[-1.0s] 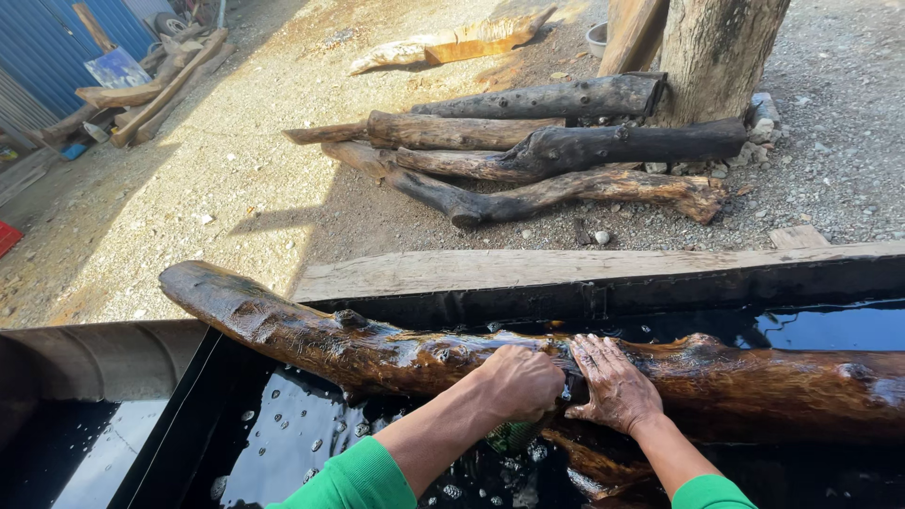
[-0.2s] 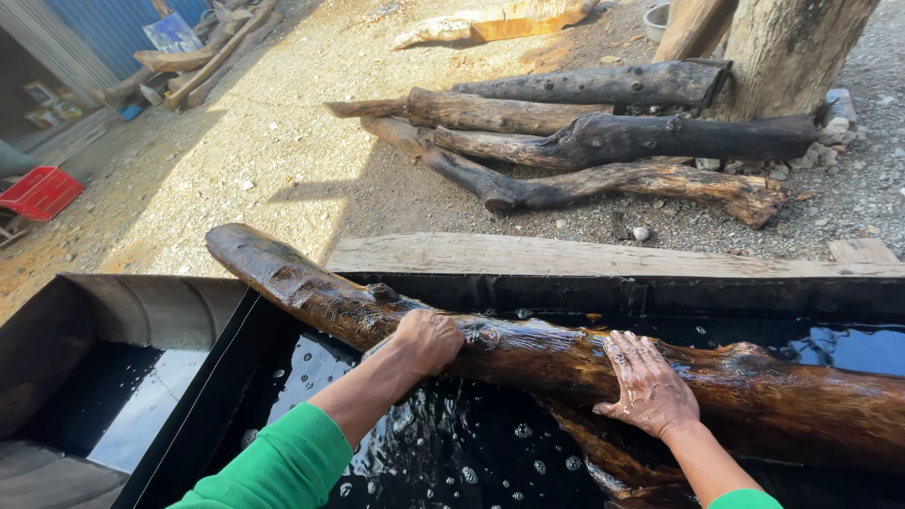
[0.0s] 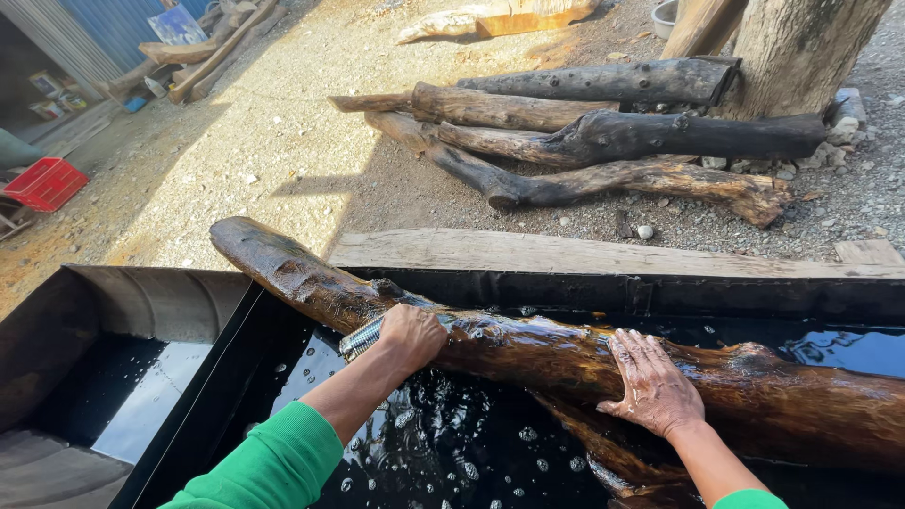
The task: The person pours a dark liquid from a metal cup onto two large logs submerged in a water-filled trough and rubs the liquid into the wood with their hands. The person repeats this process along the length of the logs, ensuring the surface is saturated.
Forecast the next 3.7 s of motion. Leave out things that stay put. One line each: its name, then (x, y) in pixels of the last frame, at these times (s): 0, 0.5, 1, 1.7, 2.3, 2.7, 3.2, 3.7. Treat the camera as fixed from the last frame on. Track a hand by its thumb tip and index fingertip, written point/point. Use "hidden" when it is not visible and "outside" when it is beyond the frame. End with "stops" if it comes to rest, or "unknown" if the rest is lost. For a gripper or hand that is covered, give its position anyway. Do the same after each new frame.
ribbed metal cup: (368, 338) (417, 447) (441, 496) (485, 464) (524, 426) (580, 431) (473, 406) (375, 358)
left hand: (428, 342)/(418, 346) (423, 447)/(412, 443) (451, 502)/(446, 502) (487, 493)/(477, 483) (538, 419)/(519, 419) (590, 419)/(567, 419) (503, 381)/(471, 385) (391, 343)/(383, 336)
right hand: (597, 411)/(614, 333) (598, 411)/(612, 334) (628, 412)/(639, 329) (633, 421)/(644, 332) (638, 417)/(642, 329) (642, 416)/(642, 329) (631, 417)/(641, 328) (627, 416)/(638, 326)

